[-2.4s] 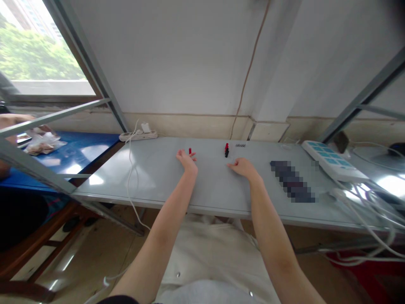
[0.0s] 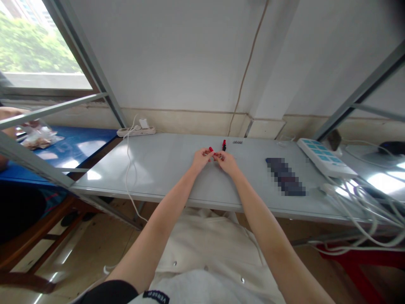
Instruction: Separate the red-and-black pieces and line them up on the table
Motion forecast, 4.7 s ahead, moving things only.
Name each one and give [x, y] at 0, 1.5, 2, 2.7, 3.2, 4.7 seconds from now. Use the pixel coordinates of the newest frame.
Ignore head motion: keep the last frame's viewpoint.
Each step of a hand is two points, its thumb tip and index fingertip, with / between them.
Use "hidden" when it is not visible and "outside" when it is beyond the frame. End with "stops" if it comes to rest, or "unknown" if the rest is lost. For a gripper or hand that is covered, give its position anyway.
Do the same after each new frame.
small red stick piece: [210, 149] [222, 157] [223, 157] [220, 152] [219, 152] [210, 149]
left hand: [214, 151]/[213, 153] [223, 161]/[221, 159] [219, 161]/[224, 152] [219, 153]/[218, 152] [218, 151]/[217, 151] [213, 152]/[212, 152]
right hand: [214, 157]/[214, 157] [225, 162]/[227, 161] [225, 161]/[227, 161] [227, 159]/[226, 159] [224, 161]/[224, 160] [220, 160]/[219, 157]

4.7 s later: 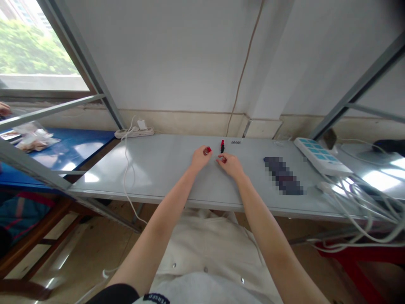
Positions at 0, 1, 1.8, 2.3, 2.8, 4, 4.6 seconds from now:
small red stick piece: [208, 149] [179, 149] stops
small black stick piece: [222, 151] [222, 151] [222, 151] [220, 151] [218, 152] [213, 151] [213, 150]
left hand: [211, 152]/[211, 152] [180, 154]/[179, 154] [219, 160]/[221, 150] [223, 155]/[225, 148] [218, 153]/[219, 151] [210, 152]/[209, 152] [210, 151]/[209, 151]
right hand: [218, 160]/[218, 158] [236, 154]/[235, 153] [227, 158]/[230, 158] [227, 158]/[229, 158] [227, 157]/[229, 158] [227, 148]/[228, 150] [228, 150]/[228, 151]

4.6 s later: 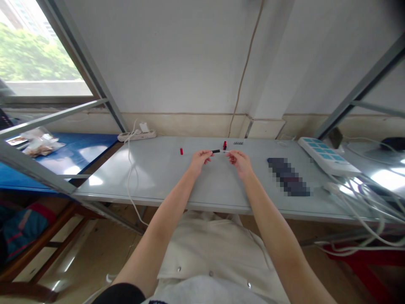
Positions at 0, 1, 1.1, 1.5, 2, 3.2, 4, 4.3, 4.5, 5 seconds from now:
small black stick piece: [216, 151] [222, 150] [217, 145] [188, 150] stops
left hand: [212, 152]/[212, 153] [219, 149]/[218, 148] [214, 144]/[213, 143] [189, 148]/[188, 147] [186, 149]/[185, 149] [186, 151]/[186, 146] [223, 155]/[227, 144] [225, 154]/[228, 146] [224, 152]/[225, 150] [215, 152]/[214, 151]
right hand: [230, 152]/[230, 153] [226, 152]/[226, 155] [226, 152]/[226, 155] [226, 153]/[227, 156] [226, 153]/[227, 157] [237, 153]/[236, 152] [228, 161]/[229, 153] [229, 161]/[229, 154] [229, 161]/[229, 155] [231, 159]/[231, 157]

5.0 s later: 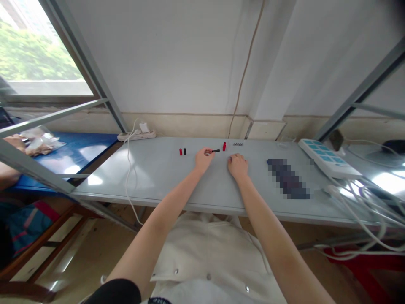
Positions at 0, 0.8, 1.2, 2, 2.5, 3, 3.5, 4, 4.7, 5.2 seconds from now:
small black stick piece: [216, 151] [212, 150] [212, 150] [218, 150] [219, 150] [225, 149] [194, 150] [189, 151] stops
left hand: [214, 154]/[213, 152] [210, 153]/[209, 152] [209, 152]/[207, 151] [215, 156]/[215, 148] [216, 150]/[216, 148] [222, 147]/[222, 147] [194, 148]/[194, 148] [188, 149]/[189, 149] [188, 150]/[189, 148] [197, 145]/[198, 143]
right hand: [230, 160]/[230, 158] [226, 146]/[228, 147] [226, 150]/[227, 151] [225, 150]/[228, 154] [224, 150]/[227, 154] [228, 149]/[230, 153] stops

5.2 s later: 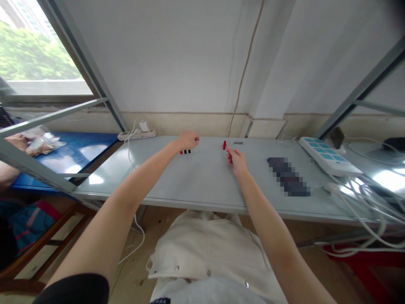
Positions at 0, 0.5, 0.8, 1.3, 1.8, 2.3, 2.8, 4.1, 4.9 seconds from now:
small red stick piece: [224, 147] [224, 147] [223, 147] [221, 148] [215, 152] [216, 153] [214, 149] [224, 148] [194, 150]
left hand: [198, 143]/[198, 142] [222, 155]/[224, 144] [226, 153]/[227, 142] [220, 149]/[221, 148] [213, 153]/[212, 152] [213, 154]/[213, 153] [211, 151]/[210, 151] [220, 147]/[221, 146] [192, 149]/[193, 147]
right hand: [228, 147]/[228, 152] [236, 150]/[236, 150] [235, 150]/[235, 150] [227, 156]/[228, 152] [223, 154]/[226, 149] [224, 152]/[224, 150] [227, 148]/[227, 150] [226, 148]/[227, 151] [225, 150]/[226, 152]

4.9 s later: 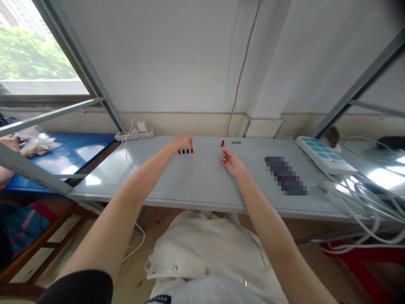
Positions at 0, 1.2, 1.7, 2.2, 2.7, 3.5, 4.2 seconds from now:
small red stick piece: [223, 144] [223, 144] [223, 144] [222, 144] [215, 148] [214, 150] [212, 149]
left hand: [190, 149]/[191, 147] [205, 144]/[205, 141] [221, 151]/[223, 139] [222, 145]/[222, 144] [214, 151]/[214, 149] [211, 152]/[210, 152] [209, 151]/[207, 150]

